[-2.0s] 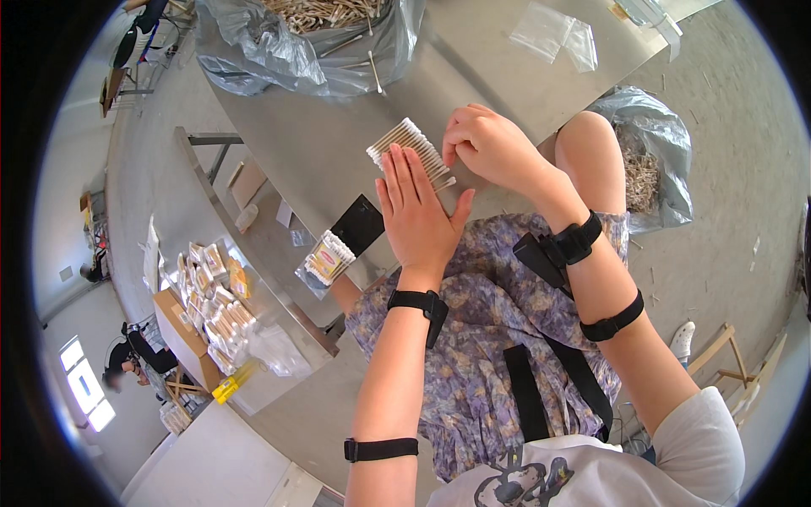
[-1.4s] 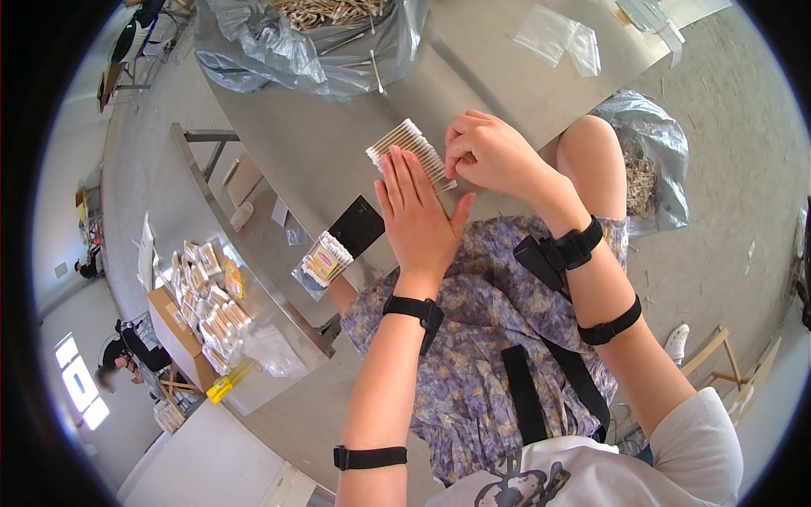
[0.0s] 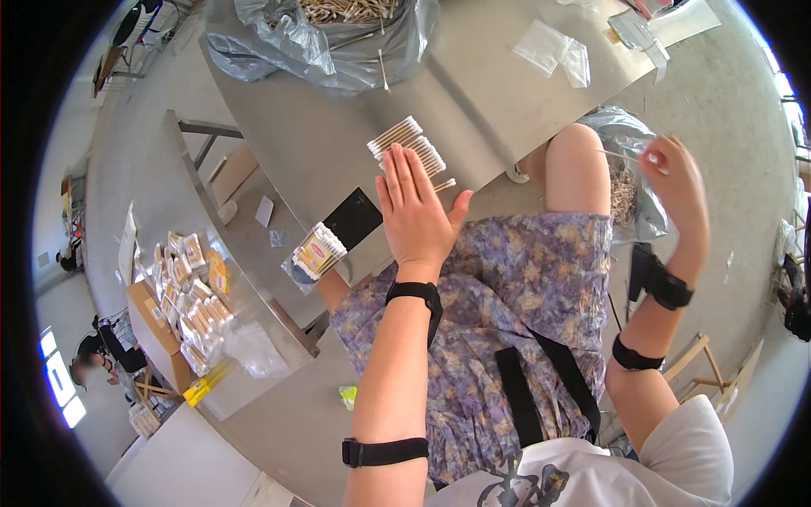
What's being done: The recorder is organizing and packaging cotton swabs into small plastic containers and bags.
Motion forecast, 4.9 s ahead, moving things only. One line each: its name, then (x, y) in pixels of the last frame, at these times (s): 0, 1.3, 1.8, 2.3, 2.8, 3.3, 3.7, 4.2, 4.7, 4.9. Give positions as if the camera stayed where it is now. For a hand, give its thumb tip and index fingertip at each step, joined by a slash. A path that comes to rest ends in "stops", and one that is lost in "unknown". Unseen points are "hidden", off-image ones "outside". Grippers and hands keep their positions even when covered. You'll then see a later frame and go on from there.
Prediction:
right hand: (640, 159)/(642, 153) (458, 155)/(453, 162) (458, 151)/(451, 158) (458, 148)/(448, 156) (458, 150)/(449, 158) (460, 146)/(446, 151) (459, 148)/(447, 153) (459, 144)/(442, 146) stops

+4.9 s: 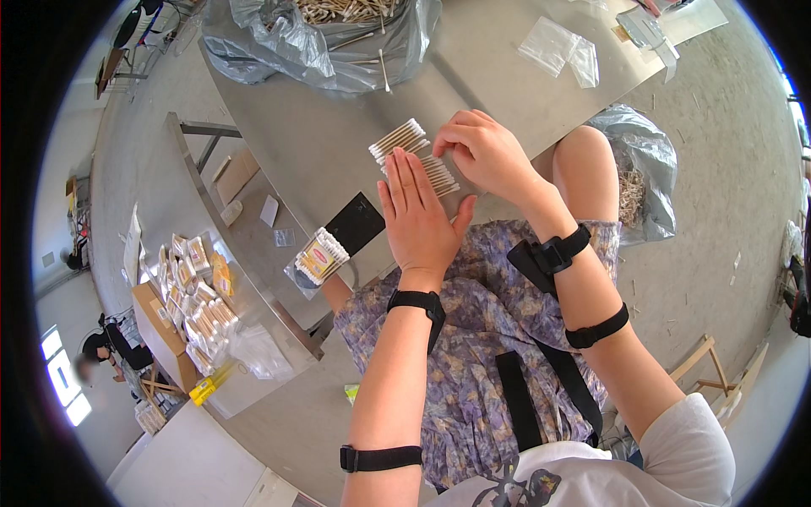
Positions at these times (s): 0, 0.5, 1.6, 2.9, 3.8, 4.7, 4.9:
small labeled plastic bag of cotton swabs: (318, 257) (318, 257) (318, 257) (341, 249) (328, 253) stops
row of cotton swabs: (432, 174) (433, 174) (400, 199) (349, 239) hidden hidden hidden
row of cotton swabs: (398, 138) (398, 138) (411, 109) (415, 109) (411, 112) (384, 143) (384, 143)
single cotton swab: (384, 70) (384, 70) (384, 70) (384, 70) (384, 70) (356, 84) (377, 68)
right hand: (459, 147)/(439, 146) (443, 144)/(435, 144) (392, 167)/(376, 132) (338, 205)/(314, 177) (442, 139)/(431, 95) (410, 153)/(406, 139) (409, 153)/(406, 140)

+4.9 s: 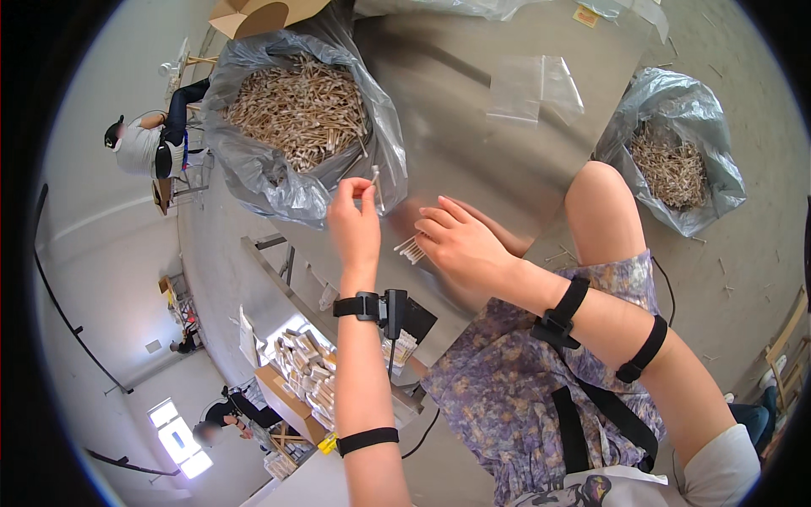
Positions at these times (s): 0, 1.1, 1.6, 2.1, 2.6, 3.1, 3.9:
row of cotton swabs: (412, 248) (412, 252) (409, 258) (418, 257) (434, 249) (435, 252) (451, 265)
small bunch of cotton swabs: hidden hidden (328, 145) (400, 216) (418, 229) hidden hidden
single cotton swab: hidden hidden hidden (408, 194) (409, 192) (414, 188) (417, 208)
left hand: (370, 188)/(368, 188) (378, 203)/(375, 191) (334, 152)/(335, 146) (389, 245)/(394, 232) (428, 250)/(405, 226) (421, 251)/(406, 234) (459, 281)/(434, 255)
right hand: (435, 251)/(429, 240) (432, 250)/(420, 235) (433, 260)/(420, 250) (440, 257)/(426, 246) (446, 215)/(428, 203) (451, 215)/(439, 200) (447, 212)/(440, 200)

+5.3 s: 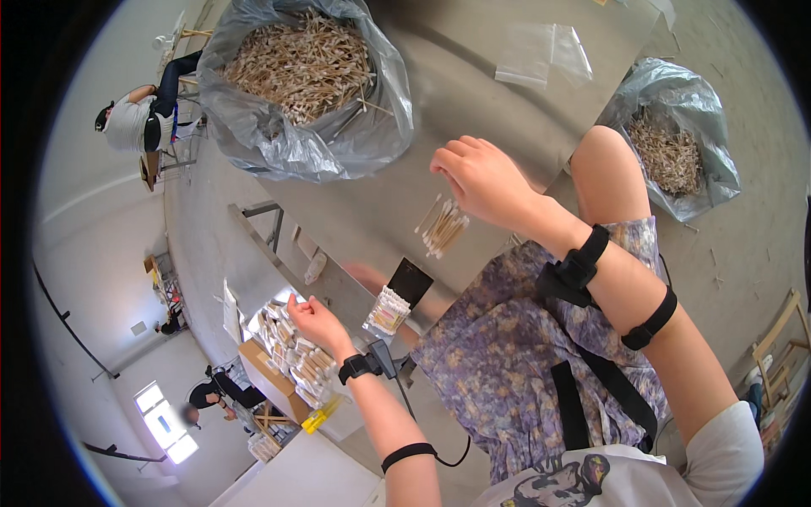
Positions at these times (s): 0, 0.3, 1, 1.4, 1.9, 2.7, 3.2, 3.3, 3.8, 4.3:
row of cotton swabs: (445, 228) (445, 228) (428, 207) (439, 222) (429, 209) (428, 233) (432, 232) (435, 228) (435, 220) (435, 219)
left hand: (316, 295)/(297, 293) (430, 229)/(384, 208) (453, 203)/(392, 188) (478, 231)/(411, 214) (472, 211)/(400, 198) (366, 269)/(367, 235) (398, 257)/(367, 240) (453, 236)/(387, 229) (476, 226)/(408, 217) (476, 225)/(408, 215)
right hand: (448, 173)/(440, 170) (450, 161)/(441, 154) (445, 163)/(438, 158) (443, 166)/(436, 161) (447, 171)/(440, 167) (417, 182)/(405, 168) (439, 147)/(418, 141) (440, 137)/(425, 132) (462, 197)/(457, 202) (465, 215)/(468, 219)

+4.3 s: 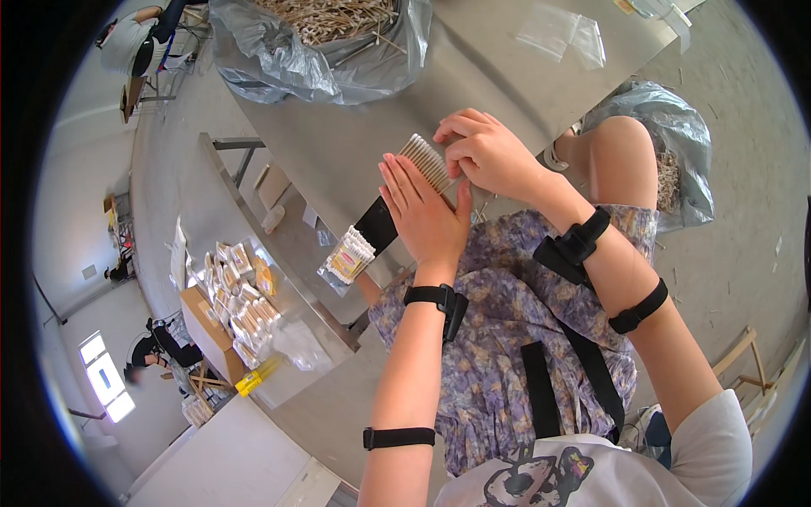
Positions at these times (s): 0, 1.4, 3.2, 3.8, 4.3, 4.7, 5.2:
row of cotton swabs: (427, 165) (428, 165) (430, 166) (434, 171) (429, 181) (427, 191) (403, 210)
small bunch of cotton swabs: hidden hidden hidden (415, 147) (438, 109) (458, 99) (458, 99)
right hand: (459, 167)/(460, 171) (460, 151)/(455, 159) (450, 143)/(444, 146) (443, 144)/(437, 144) (461, 102)/(459, 95) (422, 140)/(411, 116) (392, 177)/(372, 152)

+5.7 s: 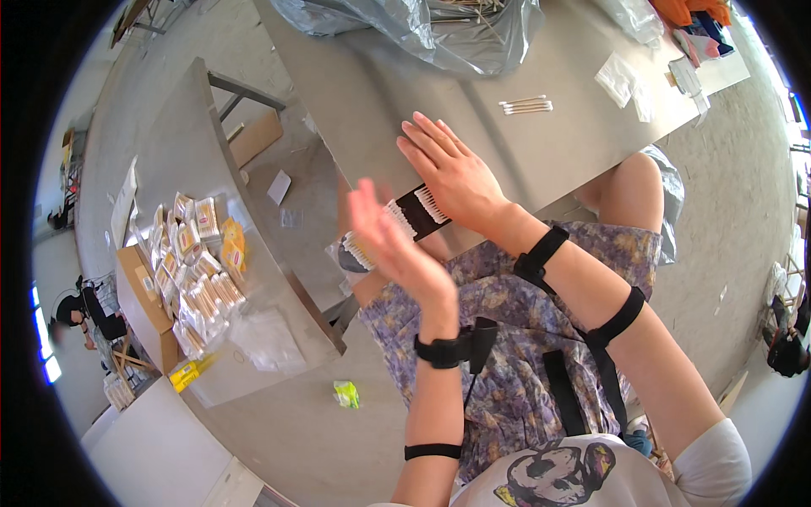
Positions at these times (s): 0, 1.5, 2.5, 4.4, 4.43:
small labeled plastic bag of cotton swabs: (365, 246) hidden (329, 283) (459, 215) (459, 217)
left hand: (380, 217)/(354, 193) (385, 254)/(375, 224) (334, 253)/(319, 243) (440, 198)/(450, 182) (441, 199)/(452, 184)
right hand: (422, 174)/(405, 138) (354, 233)/(346, 192) (548, 258)/(538, 225) (473, 199)/(453, 187) (472, 200)/(453, 187)

